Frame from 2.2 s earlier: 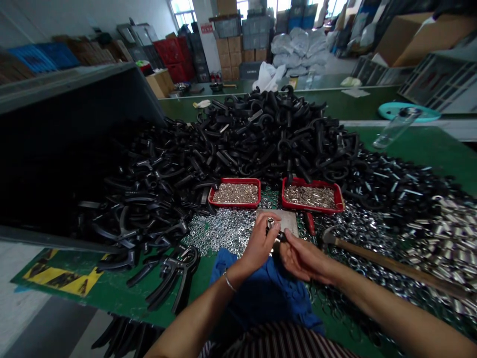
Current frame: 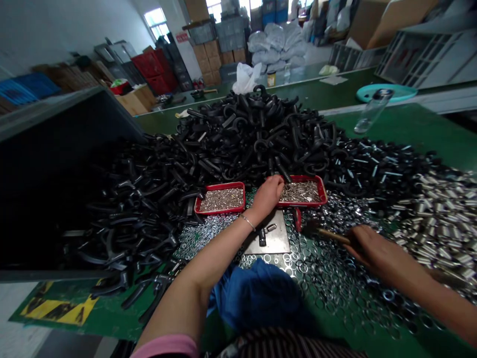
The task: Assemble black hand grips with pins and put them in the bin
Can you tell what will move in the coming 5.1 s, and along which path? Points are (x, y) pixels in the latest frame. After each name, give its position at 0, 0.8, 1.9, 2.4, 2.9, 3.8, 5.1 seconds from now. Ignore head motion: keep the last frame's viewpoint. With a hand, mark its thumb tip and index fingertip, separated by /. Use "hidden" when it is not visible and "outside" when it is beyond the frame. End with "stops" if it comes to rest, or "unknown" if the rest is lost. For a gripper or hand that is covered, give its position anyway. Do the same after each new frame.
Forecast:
wooden-handled hammer: (373, 251) (323, 255) (317, 251) stops
black grip handle with adjuster: (263, 235) (263, 238) hidden (276, 242) (274, 257) (279, 263) (267, 246)
black hooked grip handle: hidden hidden hidden hidden (250, 242) (265, 239) (252, 241)
left hand: (282, 186)/(284, 186) (271, 228)/(266, 227) (213, 183)/(217, 176) (210, 169)/(212, 169) (249, 223)/(254, 227) (267, 236)/(268, 240) (278, 190)/(278, 192)
right hand: (345, 246)/(349, 243) (309, 249)/(317, 258) unknown

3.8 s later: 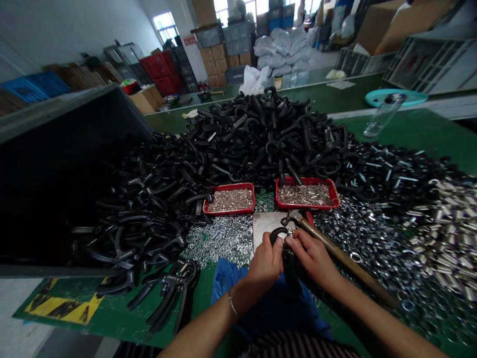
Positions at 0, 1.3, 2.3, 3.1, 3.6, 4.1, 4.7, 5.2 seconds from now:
wooden-handled hammer: (344, 259) (344, 259) (344, 259) (344, 259) (331, 251) (339, 251) (335, 258) (365, 261)
black grip handle with adjuster: (291, 266) (276, 249) (276, 249) (276, 252) (277, 251) (276, 253) (281, 240) (272, 246)
black hooked grip handle: (274, 242) (260, 243) (260, 243) (265, 233) (267, 234) (268, 234) (271, 231) (278, 233)
left hand: (280, 239)/(279, 243) (288, 192)/(287, 194) (280, 190)/(282, 189) (267, 231)/(265, 234) (273, 233)/(269, 235) (280, 242)/(277, 239) (277, 243)/(265, 215) (275, 236)/(264, 215)
right hand: (288, 239)/(292, 248) (299, 194)/(299, 194) (282, 220)/(287, 223) (276, 223)/(279, 225) (308, 233)/(312, 228) (312, 236)/(303, 222) (308, 249)/(293, 235) (340, 242)/(335, 227)

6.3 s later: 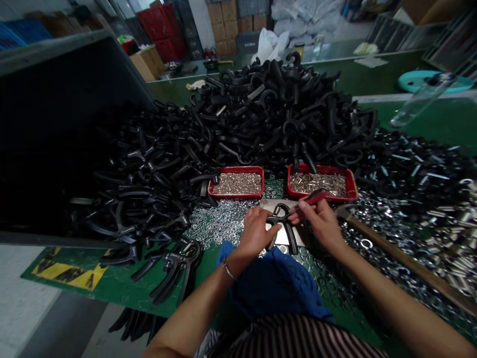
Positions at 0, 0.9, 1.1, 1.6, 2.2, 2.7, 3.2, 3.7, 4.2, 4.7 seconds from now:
red-handled tool: (309, 200) (283, 194) (315, 182) (303, 205) (320, 197) (312, 226) stops
left hand: (279, 226)/(274, 216) (280, 229)/(273, 216) (279, 230)/(273, 216) (279, 230)/(272, 216) (281, 231)/(274, 214) (230, 181)/(232, 182) (233, 179)/(233, 180) (233, 177)/(234, 180) (241, 200)/(241, 197) (266, 216)/(266, 216)
right hand: (303, 202)/(303, 202) (280, 198)/(285, 202) (303, 184)/(300, 190) (292, 208)/(295, 207) (313, 206)/(312, 211) (268, 188)/(267, 190) (246, 182)/(245, 183) (298, 201)/(298, 200) (283, 220)/(283, 221) (280, 220)/(281, 221)

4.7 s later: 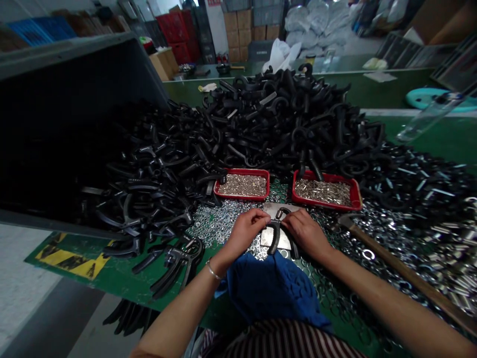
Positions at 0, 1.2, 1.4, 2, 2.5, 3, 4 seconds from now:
wooden-handled hammer: (406, 271) (422, 263) (408, 281) (347, 255) (362, 263) (359, 262) (350, 239)
left hand: (270, 219)/(270, 219) (279, 228)/(284, 222) (264, 198)/(266, 196) (247, 179)/(248, 180) (281, 205)/(281, 209) (282, 205)/(282, 209) (284, 232)/(284, 226)
right hand: (284, 224)/(284, 225) (388, 258)/(385, 249) (370, 267)/(367, 261) (316, 236)/(314, 240) (330, 242)/(330, 252) (330, 245)/(326, 250) (313, 218)/(314, 227)

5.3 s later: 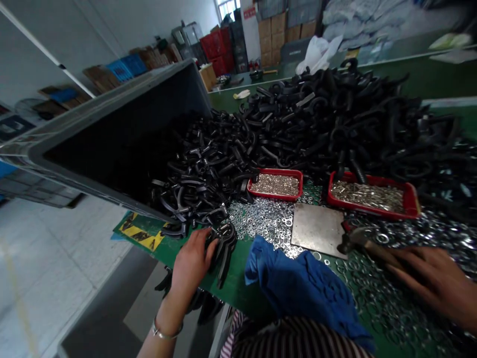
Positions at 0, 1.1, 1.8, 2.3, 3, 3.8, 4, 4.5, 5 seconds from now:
wooden-handled hammer: (414, 271) (438, 274) stops
black grip handle with socket: (244, 176) (244, 176) (244, 176) (244, 176) (247, 178) (316, 236) (324, 244) (295, 226) (314, 225)
small metal sleeve: hidden hidden (377, 229) (336, 230) (354, 221) (342, 226) (339, 227) (301, 199) (316, 213)
left hand: (216, 240)/(215, 233) (269, 209)/(265, 212) (347, 230)/(339, 228) (335, 230)/(330, 228) (259, 177)/(261, 177) (330, 233)/(322, 219) (347, 254)/(342, 237) (309, 205)/(309, 210) (330, 214)/(332, 220)
right hand: (388, 264)/(381, 252) outside (383, 230)/(375, 226) (345, 228)/(341, 229) (357, 224)/(352, 216) (343, 227)/(343, 222) (341, 225)/(339, 224) (330, 262)/(325, 264) (351, 233)/(346, 231)

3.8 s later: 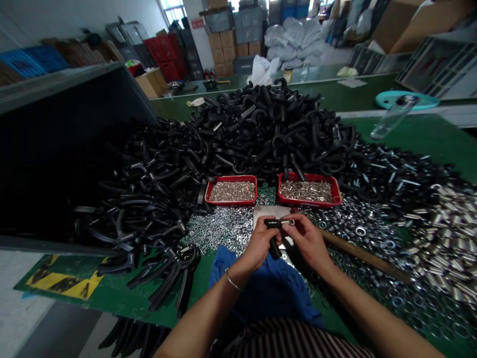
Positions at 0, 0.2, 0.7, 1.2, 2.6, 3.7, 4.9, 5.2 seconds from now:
black grip handle with socket: (274, 235) (280, 241) (255, 229) (270, 225) (276, 229) (274, 232) stops
small metal sleeve: (287, 223) (285, 224) (251, 204) (265, 215) hidden (266, 212) (267, 217) (268, 218)
left hand: (279, 231)/(273, 219) (291, 248)/(288, 233) (257, 209)/(259, 213) (275, 215)/(279, 220) (271, 208)/(272, 212) (275, 214)/(278, 218) (274, 222)/(273, 227) (274, 221)/(276, 223)
right hand: (287, 224)/(288, 219) (285, 223)/(285, 221) (284, 257)/(280, 260) (294, 228)/(291, 226) (396, 221)/(391, 216) (292, 236)/(287, 228) (278, 236)/(279, 245) (279, 236)/(280, 245)

